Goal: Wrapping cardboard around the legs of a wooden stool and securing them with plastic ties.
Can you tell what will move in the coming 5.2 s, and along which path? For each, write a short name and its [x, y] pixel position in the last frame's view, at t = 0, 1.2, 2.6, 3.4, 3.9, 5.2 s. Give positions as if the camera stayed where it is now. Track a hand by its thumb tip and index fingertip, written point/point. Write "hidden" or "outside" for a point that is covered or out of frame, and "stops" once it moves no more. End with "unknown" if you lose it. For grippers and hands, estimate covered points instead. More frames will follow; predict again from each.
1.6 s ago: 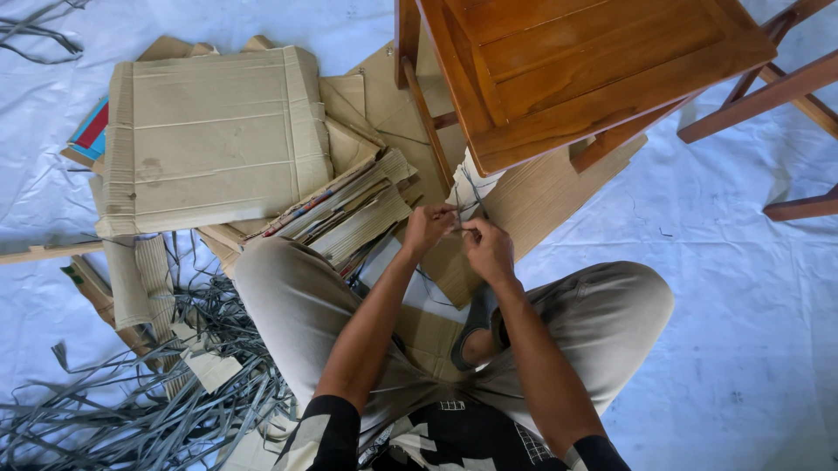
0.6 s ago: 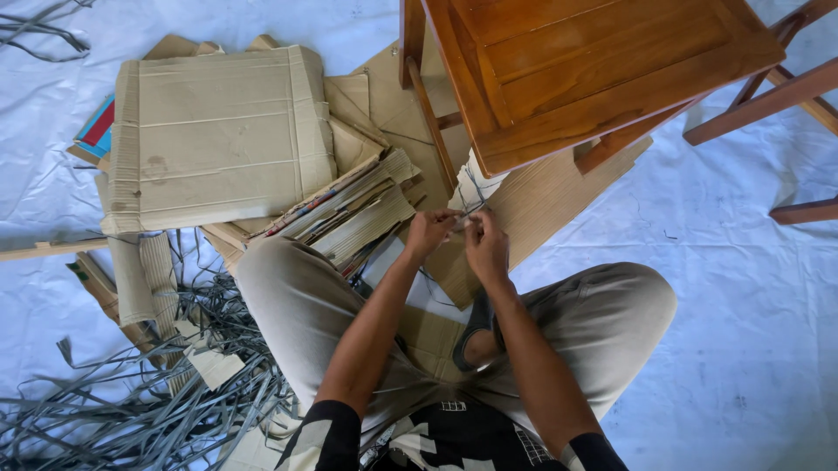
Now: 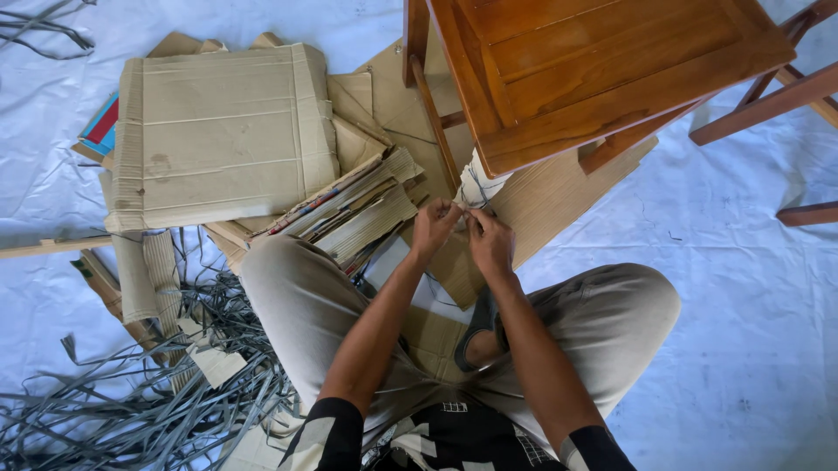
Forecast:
left hand: [462, 208]/[457, 214] [458, 201]/[465, 206] [453, 211]/[453, 209] [450, 194]/[447, 197] [467, 217]/[466, 218] [457, 215]/[457, 217]

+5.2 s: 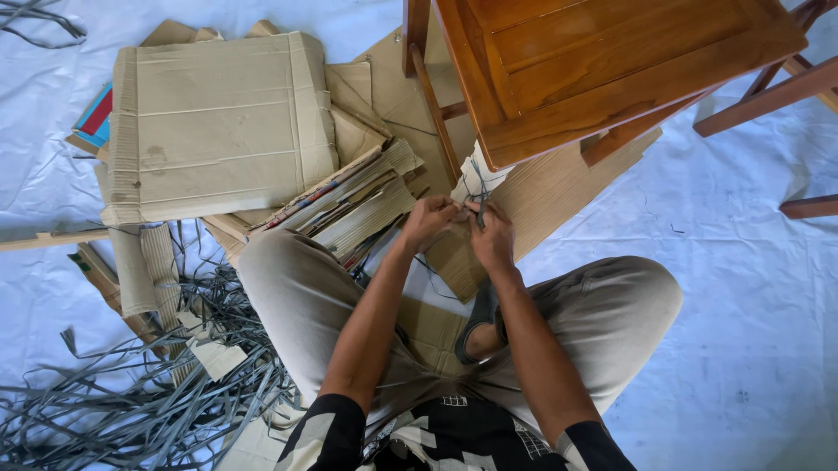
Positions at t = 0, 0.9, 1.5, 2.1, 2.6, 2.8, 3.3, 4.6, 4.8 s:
right hand: [467, 213]/[464, 203] [475, 207]/[476, 204] [469, 212]/[468, 202] [477, 211]/[474, 204] [489, 202]/[487, 207] [492, 202]/[492, 205] [495, 197]/[495, 198] [479, 201]/[483, 195] [471, 204]/[475, 196]

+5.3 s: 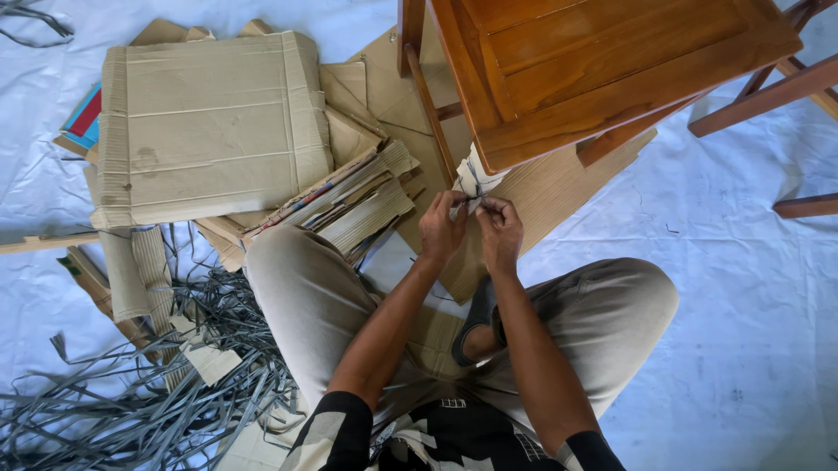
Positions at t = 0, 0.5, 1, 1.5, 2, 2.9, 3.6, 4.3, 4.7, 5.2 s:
dark grey plastic tie: hidden hidden hidden [273, 264] [281, 261] [370, 226] [455, 234] [460, 187] [464, 197] [463, 211]
left hand: [465, 206]/[463, 202] [434, 233]/[432, 227] [373, 270]/[367, 262] [293, 275]/[288, 275] [293, 270]/[284, 264] [369, 226]/[369, 216] [442, 225]/[444, 218] [451, 184]/[458, 162] [452, 195]/[455, 189] [441, 213]/[440, 214]
right hand: [477, 208]/[484, 201] [451, 237]/[452, 230] [387, 259]/[386, 252] [352, 274]/[350, 267] [350, 274]/[348, 266] [378, 226]/[373, 231] [464, 244]/[464, 246] [495, 189]/[492, 195] [491, 194]/[490, 196] [490, 218]/[487, 216]

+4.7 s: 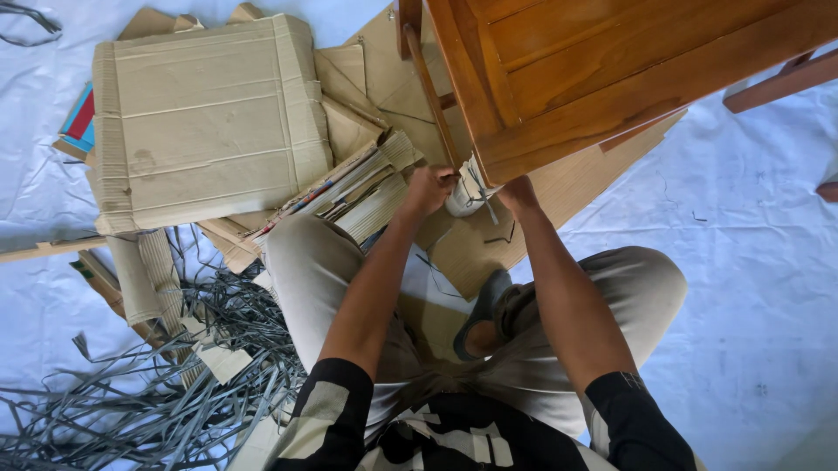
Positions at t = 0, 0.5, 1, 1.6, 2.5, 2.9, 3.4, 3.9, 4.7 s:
dark grey plastic tie: [469, 179] [468, 196] [454, 214] [459, 225] [460, 219] [456, 222] [452, 215] stops
left hand: [456, 179]/[459, 172] [445, 198]/[444, 198] [448, 200]/[447, 200] [463, 224]/[456, 223] [459, 228]/[456, 227] [442, 227]/[450, 224] [448, 210]/[446, 207] [454, 204]/[453, 215] [452, 213]/[451, 210]
right hand: [498, 175]/[497, 177] [497, 203]/[494, 200] [466, 233]/[461, 230] [461, 238]/[457, 236] [462, 220]/[462, 209] [460, 215]/[460, 210] [459, 221]/[452, 216] [460, 213]/[460, 214] [463, 212]/[464, 212]

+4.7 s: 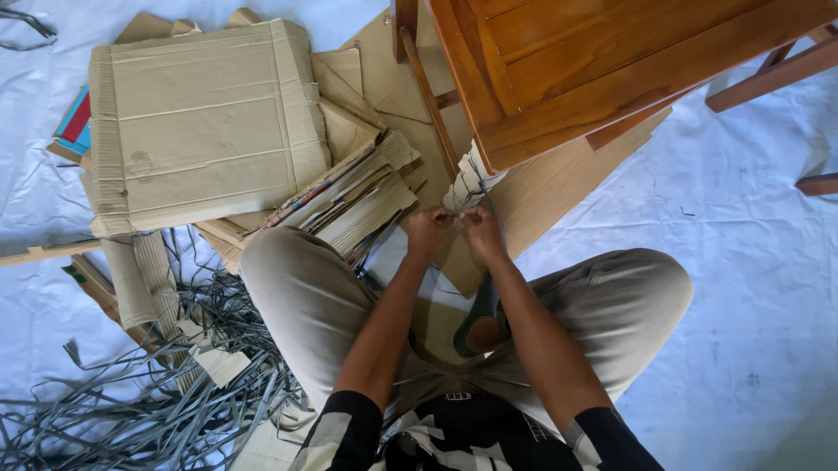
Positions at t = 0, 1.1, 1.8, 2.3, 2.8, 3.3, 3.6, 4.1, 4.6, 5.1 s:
left hand: [453, 217]/[452, 215] [446, 191]/[444, 191] [461, 217]/[458, 217] [451, 217]/[455, 217] [449, 225]/[454, 220] [447, 197]/[451, 201] [454, 205]/[458, 211] [460, 202]/[460, 211] [458, 204]/[459, 211] [457, 214]/[459, 210]

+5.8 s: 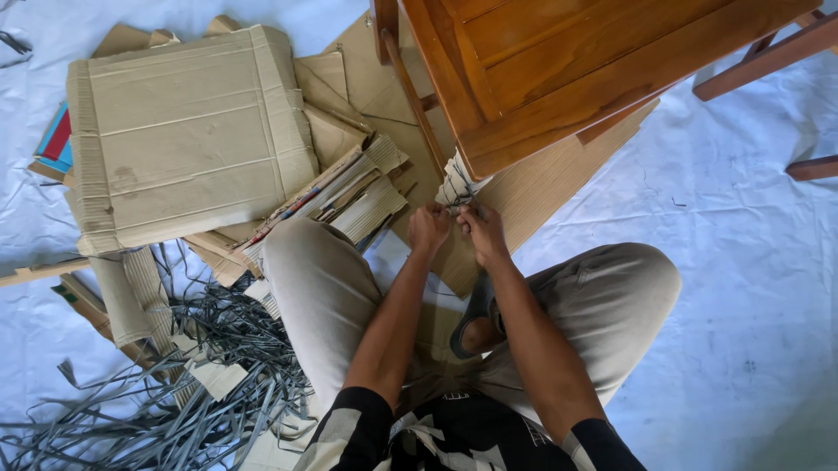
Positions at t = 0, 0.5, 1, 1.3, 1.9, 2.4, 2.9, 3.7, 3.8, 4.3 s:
dark grey plastic tie: hidden hidden hidden hidden [299, 288] [299, 288] [299, 288] [290, 306] [295, 305] [363, 267]
left hand: [447, 211]/[444, 212] [447, 213]/[448, 213] [442, 230]/[442, 227] [424, 239]/[426, 234] [370, 273]/[369, 268] [335, 294]/[335, 292] [288, 327]/[287, 322] [290, 320]/[288, 314] [295, 316]/[288, 313] [366, 278]/[362, 277]
right hand: [461, 206]/[460, 211] [464, 204]/[460, 210] [489, 201]/[477, 208] [461, 219]/[454, 227] [393, 261]/[393, 267] [368, 285]/[372, 289] [365, 290]/[367, 291] [362, 292]/[363, 293] [363, 291]/[365, 291] [370, 255]/[369, 257]

